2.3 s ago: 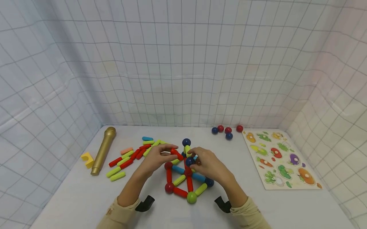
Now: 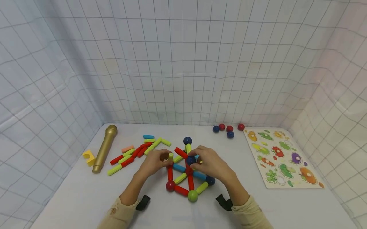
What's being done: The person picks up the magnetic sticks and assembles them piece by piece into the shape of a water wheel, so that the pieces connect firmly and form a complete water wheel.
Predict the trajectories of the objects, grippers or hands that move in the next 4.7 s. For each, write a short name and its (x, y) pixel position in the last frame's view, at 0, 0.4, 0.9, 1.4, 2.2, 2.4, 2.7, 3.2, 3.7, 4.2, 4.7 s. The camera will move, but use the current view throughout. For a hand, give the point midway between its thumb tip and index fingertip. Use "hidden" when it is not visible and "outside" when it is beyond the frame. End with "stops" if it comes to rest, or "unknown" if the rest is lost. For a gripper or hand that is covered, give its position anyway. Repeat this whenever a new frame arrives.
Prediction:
red magnetic stick: (181, 153) (181, 153) (181, 153) (181, 153) (181, 153) (181, 153) (181, 153) (181, 154) (189, 150) stops
lime green magnetic stick: (170, 156) (170, 158) (169, 157) (169, 157) (169, 159) (169, 160) (169, 159) (172, 156) (185, 149) stops
dark blue magnetic ball: (231, 135) (230, 134) (230, 134) (189, 130) (170, 149) (170, 151) (170, 151) (173, 148) (186, 141) stops
lime green magnetic stick: (166, 142) (166, 142) (166, 142) (166, 142) (166, 142) (166, 142) (166, 142) (166, 142) (166, 142) (169, 144) (174, 147)
left hand: (166, 158) (166, 159) (166, 160) (166, 159) (167, 159) (167, 159) (165, 161) (167, 160) (174, 151) (162, 142) (169, 145)
right hand: (185, 160) (218, 132) (224, 135) (183, 131) (161, 151) (162, 153) (177, 153) (184, 163) stops

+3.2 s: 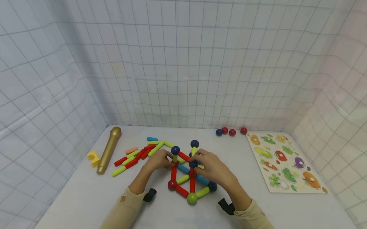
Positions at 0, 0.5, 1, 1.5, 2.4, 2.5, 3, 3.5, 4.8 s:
red magnetic stick: (184, 156) (192, 153) stops
lime green magnetic stick: (175, 158) (187, 152) stops
dark blue magnetic ball: (175, 150) (188, 144) stops
lime green magnetic stick: (169, 144) (169, 144) (172, 146) (177, 149) (187, 158) stops
lime green magnetic stick: (153, 152) (153, 152) hidden hidden hidden hidden hidden hidden (174, 164)
left hand: (169, 162) (177, 154) (165, 145) (172, 148) (159, 151) (153, 150) (150, 149) (153, 150) (170, 167)
right hand: (187, 166) (188, 165) (189, 165) (189, 165) (189, 164) (189, 164) (189, 164) (189, 164) (214, 130)

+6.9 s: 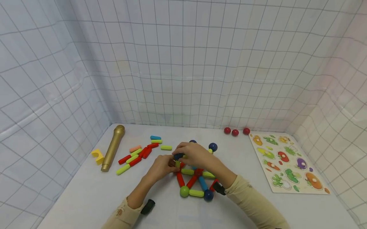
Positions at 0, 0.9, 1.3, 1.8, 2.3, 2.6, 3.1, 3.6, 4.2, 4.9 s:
dark blue magnetic ball: (193, 142) (193, 142) (203, 146) stops
lime green magnetic stick: (177, 164) (177, 165) (183, 155) stops
lime green magnetic stick: (166, 148) (166, 148) (166, 148) (171, 147) (171, 147) (181, 157) (187, 160) stops
dark blue magnetic ball: (178, 156) (177, 156) (183, 147) (186, 146) stops
red magnetic stick: (147, 153) (147, 153) (147, 153) (147, 153) (147, 153) (147, 153) (147, 153) (149, 149) (152, 151) (171, 166)
left hand: (174, 165) (172, 167) (176, 158) (166, 146) (166, 149) (175, 157) (180, 159) (145, 150) (148, 153) (167, 167)
right hand: (170, 158) (194, 165) (189, 166) stops

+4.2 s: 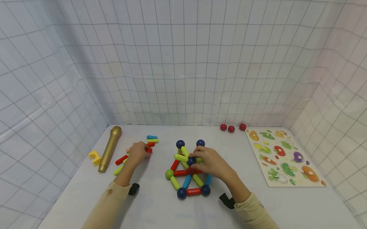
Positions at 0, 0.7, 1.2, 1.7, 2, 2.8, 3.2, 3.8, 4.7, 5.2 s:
red magnetic stick: (149, 151) (167, 165) (169, 167) (169, 167) (169, 167) (170, 167) (169, 167) (168, 170) stops
red magnetic ball: (231, 128) (231, 128) (231, 128) (230, 129) (230, 129) (169, 149) (167, 157) (165, 160) stops
left hand: (144, 152) (163, 166) (165, 168) (164, 163) (164, 164) (165, 166) (165, 166) (165, 165) (165, 171) (162, 174)
right hand: (185, 163) (185, 163) (185, 163) (218, 125) (224, 131) (166, 152) (163, 160) (162, 163) (194, 154) (203, 164)

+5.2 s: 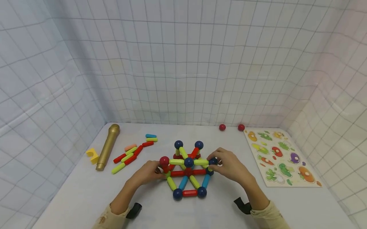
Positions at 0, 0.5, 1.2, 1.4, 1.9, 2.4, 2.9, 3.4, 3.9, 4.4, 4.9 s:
red magnetic stick: (195, 153) (195, 153) (195, 153) (195, 153) (195, 153) (195, 153) (195, 153) (194, 153) (186, 156) stops
dark blue magnetic ball: (199, 145) (199, 145) (199, 145) (199, 145) (199, 145) (199, 145) (199, 145) (198, 145) (182, 147) stops
lime green magnetic stick: (183, 153) (183, 153) (183, 153) (183, 153) (183, 153) (183, 153) (183, 153) (183, 153) (178, 164) stops
lime green magnetic stick: (177, 162) (177, 162) (177, 162) (177, 162) (177, 162) (177, 162) (177, 162) (177, 163) (181, 175) stops
dark blue magnetic ball: (178, 144) (178, 144) (178, 144) (178, 144) (178, 144) (178, 144) (178, 144) (178, 145) (167, 160) stops
red magnetic stick: (166, 169) (165, 170) (165, 170) (165, 170) (165, 170) (165, 170) (165, 170) (165, 171) (173, 193) stops
red magnetic ball: (164, 162) (164, 162) (164, 162) (164, 162) (164, 162) (164, 162) (164, 162) (164, 163) (171, 185) stops
red magnetic stick: (130, 160) (132, 159) (135, 157) (136, 154) (162, 145) (168, 150) (172, 153) (171, 154) (168, 173) stops
lime green magnetic stick: (118, 168) (118, 168) (118, 168) (118, 168) (118, 168) (118, 168) (118, 168) (118, 168) (118, 168) (121, 163) (123, 160)
left hand: (161, 173) (132, 159) (129, 158) (132, 156) (155, 142) (163, 147) (168, 149) (173, 142) (159, 156) (118, 157) (117, 160)
right hand: (203, 164) (202, 165) (202, 164) (202, 164) (202, 164) (202, 164) (202, 164) (202, 159) (195, 151) (188, 159) (181, 168)

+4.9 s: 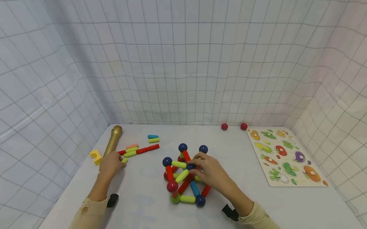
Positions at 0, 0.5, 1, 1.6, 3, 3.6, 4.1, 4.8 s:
red magnetic stick: (186, 156) (186, 156) (186, 156) (186, 156) (179, 157) stops
dark blue magnetic ball: (183, 148) (183, 148) (183, 148) (183, 148) (168, 155) stops
lime green magnetic stick: (182, 176) (182, 176) (182, 176) (182, 176) (196, 169) stops
dark blue magnetic ball: (167, 162) (167, 162) (167, 162) (167, 162) (175, 177) stops
red magnetic stick: (174, 194) (174, 194) (174, 194) (174, 194) (200, 188) stops
red magnetic ball: (172, 186) (172, 186) (172, 186) (172, 186) (202, 181) stops
red magnetic stick: (170, 174) (170, 174) (170, 174) (170, 174) (188, 179) stops
lime green magnetic stick: (124, 161) (169, 144) (173, 151) (177, 154) (171, 165) stops
lime green magnetic stick: (130, 154) (130, 154) (130, 154) (130, 154) (130, 154) (134, 153) (137, 149) (173, 145)
left hand: (119, 162) (162, 143) (167, 150) (170, 155) (160, 152) (130, 153) (135, 147) (168, 141)
right hand: (183, 168) (182, 168) (182, 168) (182, 168) (184, 159) stops

